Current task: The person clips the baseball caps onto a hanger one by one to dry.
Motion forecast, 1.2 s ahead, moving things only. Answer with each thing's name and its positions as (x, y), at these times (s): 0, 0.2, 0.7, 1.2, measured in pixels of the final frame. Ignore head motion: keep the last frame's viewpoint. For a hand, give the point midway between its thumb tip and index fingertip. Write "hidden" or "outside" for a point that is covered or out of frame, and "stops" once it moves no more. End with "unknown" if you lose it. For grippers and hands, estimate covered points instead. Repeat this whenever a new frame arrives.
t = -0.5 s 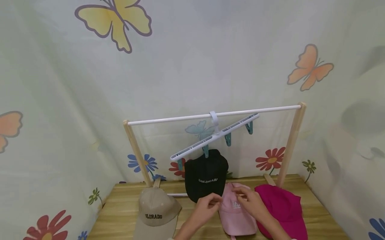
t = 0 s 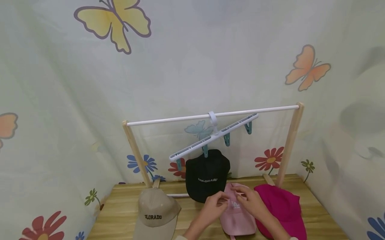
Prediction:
left hand: (231, 197) (233, 198) (237, 195) (241, 192)

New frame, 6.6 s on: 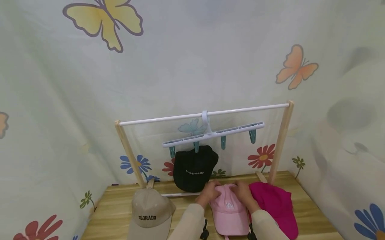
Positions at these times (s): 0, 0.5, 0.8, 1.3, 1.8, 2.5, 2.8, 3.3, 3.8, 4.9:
light pink LA baseball cap: (230, 209) (230, 212) (230, 212) (230, 212) (229, 212) (228, 212) (229, 211) (231, 208) (234, 205) (232, 200)
right hand: (233, 184) (233, 184) (234, 184) (234, 183) (233, 183) (233, 186) (236, 188) (237, 182) (240, 179) (240, 175)

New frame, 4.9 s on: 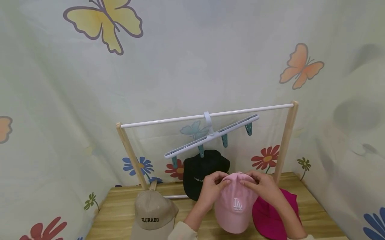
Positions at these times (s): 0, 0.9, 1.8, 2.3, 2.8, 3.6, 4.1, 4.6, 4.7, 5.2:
light pink LA baseball cap: (235, 203) (239, 194) (242, 184) (242, 180) (238, 180) (239, 178) (238, 178) (239, 178) stops
left hand: (232, 177) (232, 169) (235, 160) (234, 158) (232, 159) (232, 156) (230, 153) (225, 147) (224, 145) (224, 137)
right hand: (243, 177) (245, 168) (247, 158) (245, 155) (243, 155) (243, 153) (243, 152) (243, 153) (244, 154) (244, 156)

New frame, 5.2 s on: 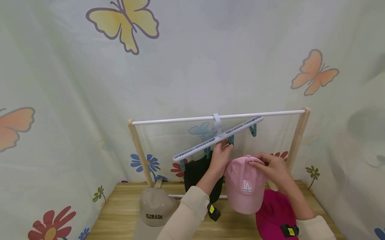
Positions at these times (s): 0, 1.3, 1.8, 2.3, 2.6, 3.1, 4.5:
light pink LA baseball cap: (245, 185) (245, 187) (242, 189) (240, 190) (239, 189) (238, 187) (236, 184)
right hand: (252, 160) (249, 162) (248, 164) (245, 165) (245, 163) (243, 162) (239, 158)

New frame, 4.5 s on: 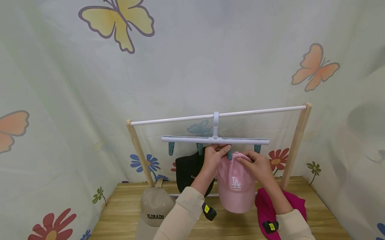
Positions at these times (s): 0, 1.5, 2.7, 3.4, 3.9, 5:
left hand: (231, 145) (233, 145) (232, 145) (230, 147) (223, 158) (210, 188)
right hand: (240, 156) (242, 157) (247, 156) (239, 171) (229, 184) (214, 207)

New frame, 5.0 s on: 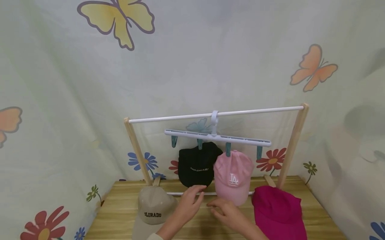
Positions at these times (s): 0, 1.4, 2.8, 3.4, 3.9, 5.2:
left hand: (208, 187) (184, 192) (164, 190) (158, 188) (153, 188) (153, 186)
right hand: (212, 205) (200, 209) (187, 205) (182, 204) (179, 202) (175, 200)

